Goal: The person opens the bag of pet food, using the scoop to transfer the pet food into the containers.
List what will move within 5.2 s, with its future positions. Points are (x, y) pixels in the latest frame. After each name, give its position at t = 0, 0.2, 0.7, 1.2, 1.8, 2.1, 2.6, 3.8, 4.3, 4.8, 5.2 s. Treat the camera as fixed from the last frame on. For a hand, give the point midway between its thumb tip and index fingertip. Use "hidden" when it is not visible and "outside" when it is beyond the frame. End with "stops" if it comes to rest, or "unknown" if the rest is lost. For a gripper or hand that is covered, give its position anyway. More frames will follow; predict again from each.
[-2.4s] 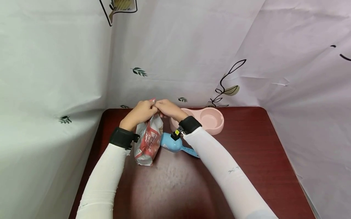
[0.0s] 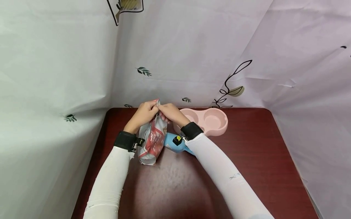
left hand: (156, 110) (157, 111) (160, 113) (153, 115) (149, 116) (154, 125) (150, 128) (140, 122) (139, 113) (139, 118) (145, 123)
right hand: (159, 112) (160, 116) (158, 118) (160, 118) (166, 120) (165, 119) (169, 118) (159, 130) (167, 132) (159, 137) (171, 138)

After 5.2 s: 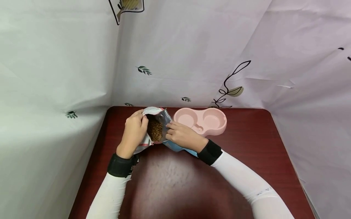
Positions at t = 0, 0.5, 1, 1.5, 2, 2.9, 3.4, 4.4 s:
light blue plastic scoop: (179, 146) (179, 146) (179, 146) (179, 146) (180, 145) (191, 143) (196, 135) (192, 131)
left hand: (145, 120) (155, 119) (158, 118) (154, 115) (153, 115) stops
right hand: (170, 137) (177, 140) (178, 141) (192, 146) (187, 151) (200, 150) (209, 143) (207, 137)

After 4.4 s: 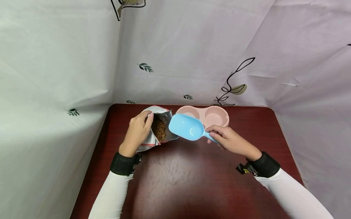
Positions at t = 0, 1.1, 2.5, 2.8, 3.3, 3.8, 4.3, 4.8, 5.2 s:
light blue plastic scoop: (194, 130) (174, 129) (167, 131) (166, 131) (164, 132) (161, 133) (160, 133) (162, 132) (165, 132)
right hand: (209, 136) (187, 131) (178, 134) (177, 134) (172, 137) (167, 138) (165, 139) (168, 138) (176, 138)

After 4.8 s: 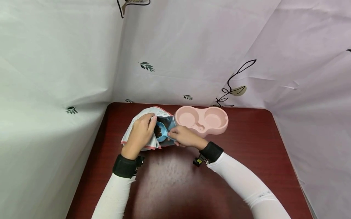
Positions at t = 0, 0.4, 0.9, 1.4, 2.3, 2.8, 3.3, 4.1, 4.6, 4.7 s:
light blue plastic scoop: (163, 133) (166, 132) (169, 132) (171, 131) (189, 129) (203, 122) (202, 121) (199, 118) stops
left hand: (156, 115) (155, 115) (153, 113) stops
right hand: (169, 139) (177, 139) (181, 139) (183, 139) (204, 138) (215, 131) (215, 128) (212, 123) stops

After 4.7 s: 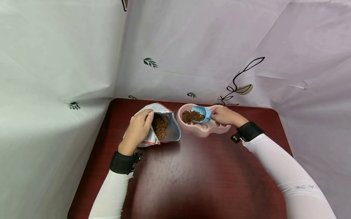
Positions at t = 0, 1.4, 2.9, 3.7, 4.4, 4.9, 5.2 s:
light blue plastic scoop: (204, 114) (200, 116) (171, 131) (165, 131) (163, 130) (168, 131) (171, 131)
right hand: (214, 120) (215, 122) (177, 133) (170, 135) (169, 132) (179, 133) (184, 134)

